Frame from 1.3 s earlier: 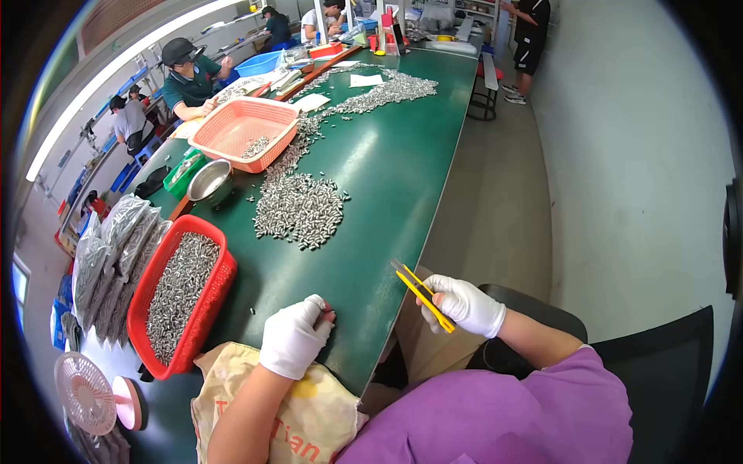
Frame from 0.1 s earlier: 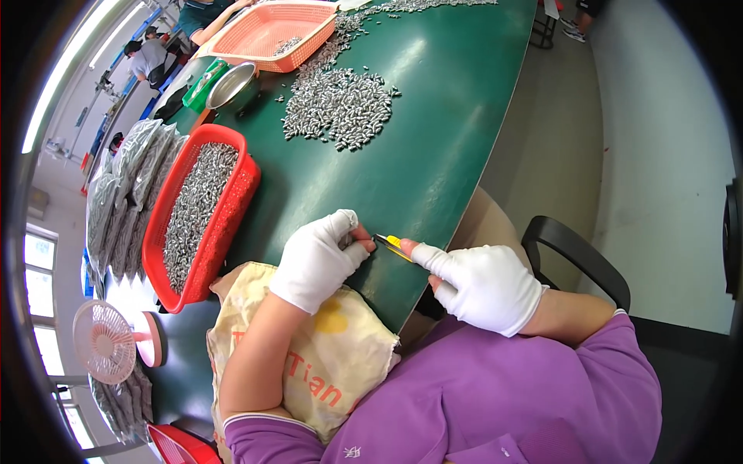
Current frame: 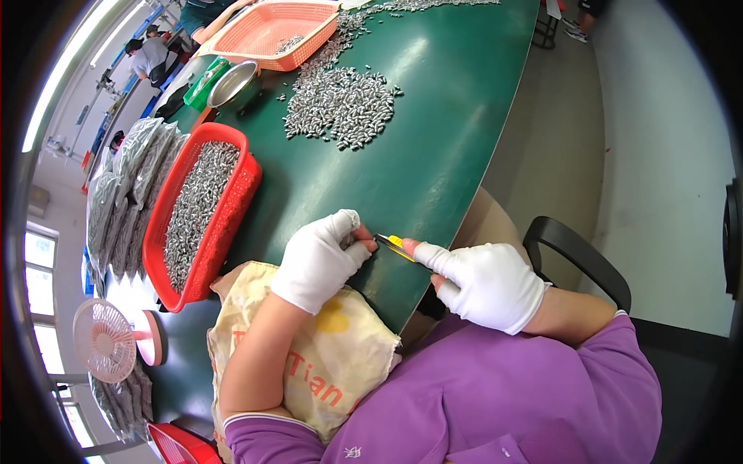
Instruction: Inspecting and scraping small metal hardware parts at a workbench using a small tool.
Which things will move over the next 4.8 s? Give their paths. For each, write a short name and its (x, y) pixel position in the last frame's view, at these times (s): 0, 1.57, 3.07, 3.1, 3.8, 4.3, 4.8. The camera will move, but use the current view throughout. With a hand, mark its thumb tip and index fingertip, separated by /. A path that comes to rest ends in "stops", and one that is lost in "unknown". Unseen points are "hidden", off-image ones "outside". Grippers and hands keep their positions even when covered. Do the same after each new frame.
yellow utility knife: (399, 246) (358, 170) hidden hidden (359, 182) (358, 179) (439, 66)
handful of small metal parts: (347, 241) (370, 240) hidden hidden (377, 234) (344, 217) (322, 215)
left hand: (365, 249)/(362, 243) (385, 253)/(380, 245) (406, 266)/(406, 251) (406, 266)/(406, 250) (389, 251)/(386, 239) (368, 225)/(365, 220) (314, 197)/(334, 215)
right hand: (444, 279)/(412, 240) (407, 170)/(365, 169) (272, 212)/(264, 212) (277, 202)/(270, 201) (297, 120)/(294, 119) (400, 196)/(382, 168) (445, 75)/(447, 57)

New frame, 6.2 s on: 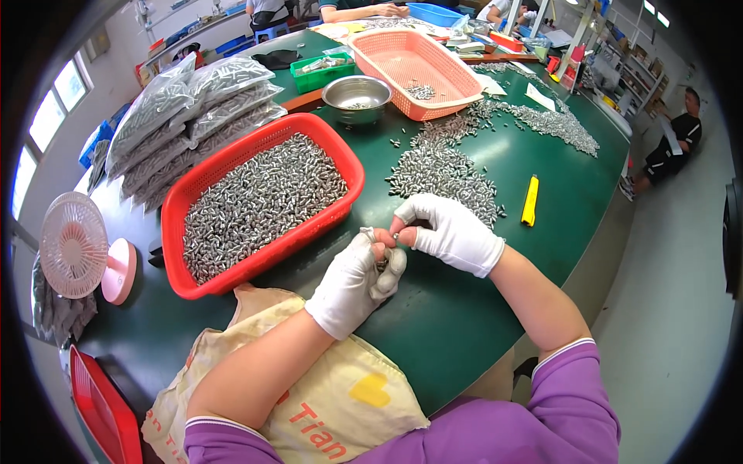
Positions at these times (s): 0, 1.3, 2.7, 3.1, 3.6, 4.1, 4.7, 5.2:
yellow utility knife: (531, 201) (531, 201) (531, 201) (531, 201) (531, 201) (531, 201) (546, 202) (551, 223)
left hand: (379, 238)/(387, 242) (381, 231)/(390, 246) (388, 238)/(391, 236) (389, 234)/(391, 240) (385, 231)/(388, 242) (386, 238)/(387, 240) (394, 244)/(394, 255) (406, 258)/(402, 261)
right hand: (399, 241)/(395, 232) (420, 206)/(415, 198) (402, 234)/(397, 225) (399, 237)/(394, 225) (404, 234)/(400, 223) (431, 184)/(427, 173) (515, 212)/(522, 204) (536, 223)/(536, 215)

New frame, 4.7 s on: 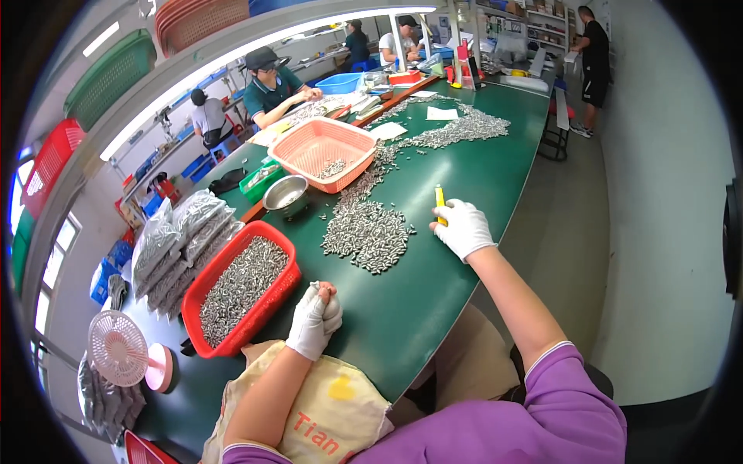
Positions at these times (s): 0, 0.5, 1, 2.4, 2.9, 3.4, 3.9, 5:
yellow utility knife: (441, 204) (452, 218) (452, 217) (456, 220) (456, 220) (462, 218) (458, 221) hidden
left hand: (324, 285)/(332, 293) (344, 293)/(346, 296) (347, 295)/(350, 297) (338, 289)/(341, 290) (336, 287)/(338, 290) stops
right hand: (433, 224)/(438, 214) (455, 223)/(453, 217) (451, 224)/(453, 215) (456, 215)/(451, 214) (453, 215)/(449, 214) (451, 217)/(449, 218) (449, 214)/(445, 215) (451, 206)/(450, 210)

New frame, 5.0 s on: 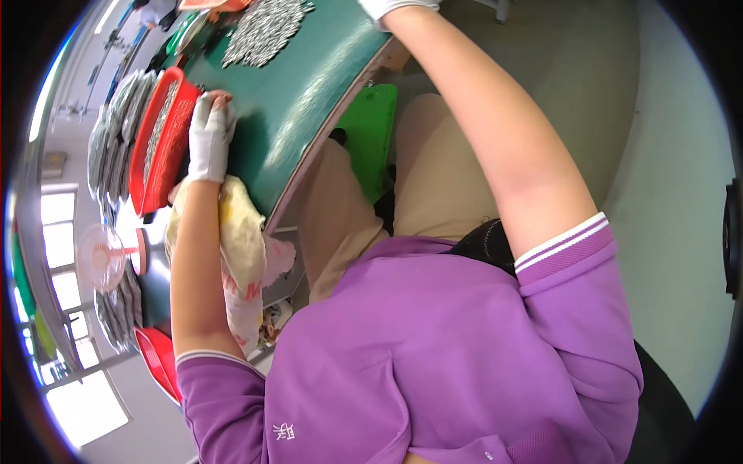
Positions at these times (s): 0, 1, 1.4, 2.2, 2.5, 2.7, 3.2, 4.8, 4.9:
yellow utility knife: hidden outside outside outside outside outside outside (185, 49) (189, 52)
left hand: (221, 97)/(229, 97) (213, 128)/(222, 127) (216, 123)/(225, 119) (219, 134)/(225, 138) (211, 147)/(217, 151) (210, 150)/(217, 153) (210, 151)/(217, 153) (223, 118)/(231, 124) (222, 118)/(231, 125)
right hand: outside outside outside outside outside outside outside (197, 41)/(188, 33) (201, 45)/(194, 36)

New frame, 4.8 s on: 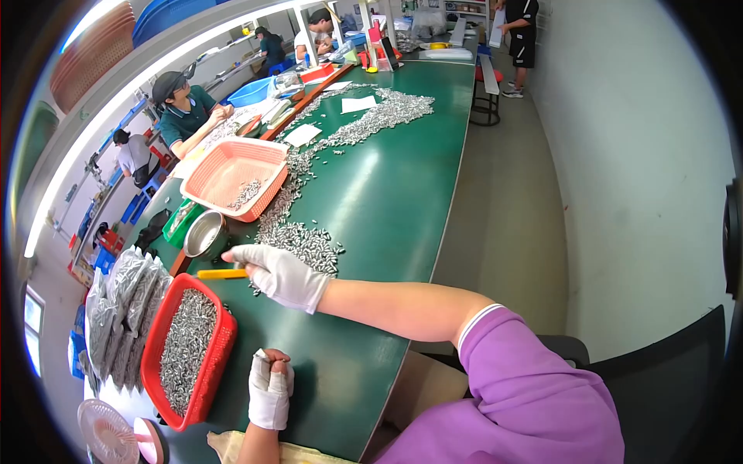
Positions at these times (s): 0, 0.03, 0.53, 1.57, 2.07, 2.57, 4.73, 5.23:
yellow utility knife: (225, 274) (228, 277) (244, 252) (250, 240) (251, 239) (252, 240) hidden (249, 243)
right hand: (239, 270)/(225, 254) (242, 273)/(229, 258) (248, 268)/(246, 256) (254, 255)/(255, 242) stops

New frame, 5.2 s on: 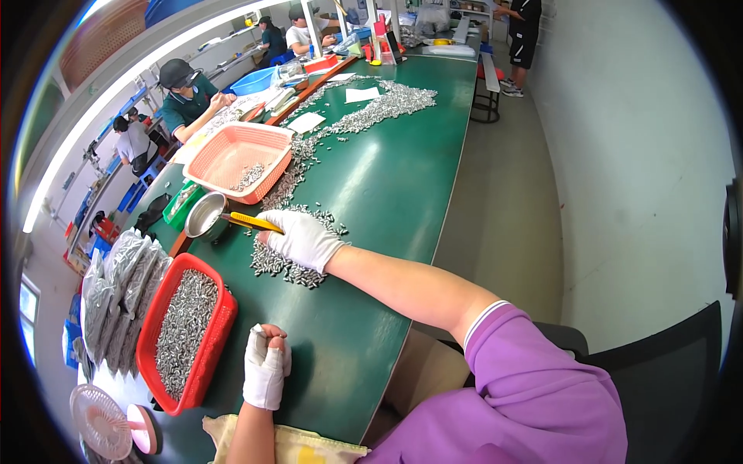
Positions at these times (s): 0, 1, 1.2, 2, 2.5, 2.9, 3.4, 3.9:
yellow utility knife: (253, 222) (360, 276) (358, 276) (358, 273) (358, 274) (358, 274) (382, 286) (383, 302)
right hand: (260, 237)/(258, 222) (363, 286)/(359, 264) (362, 286)/(360, 266) (359, 286)/(360, 264) (363, 283)/(360, 265) (360, 287)/(360, 264) (385, 302)/(380, 280) (385, 320)/(378, 290)

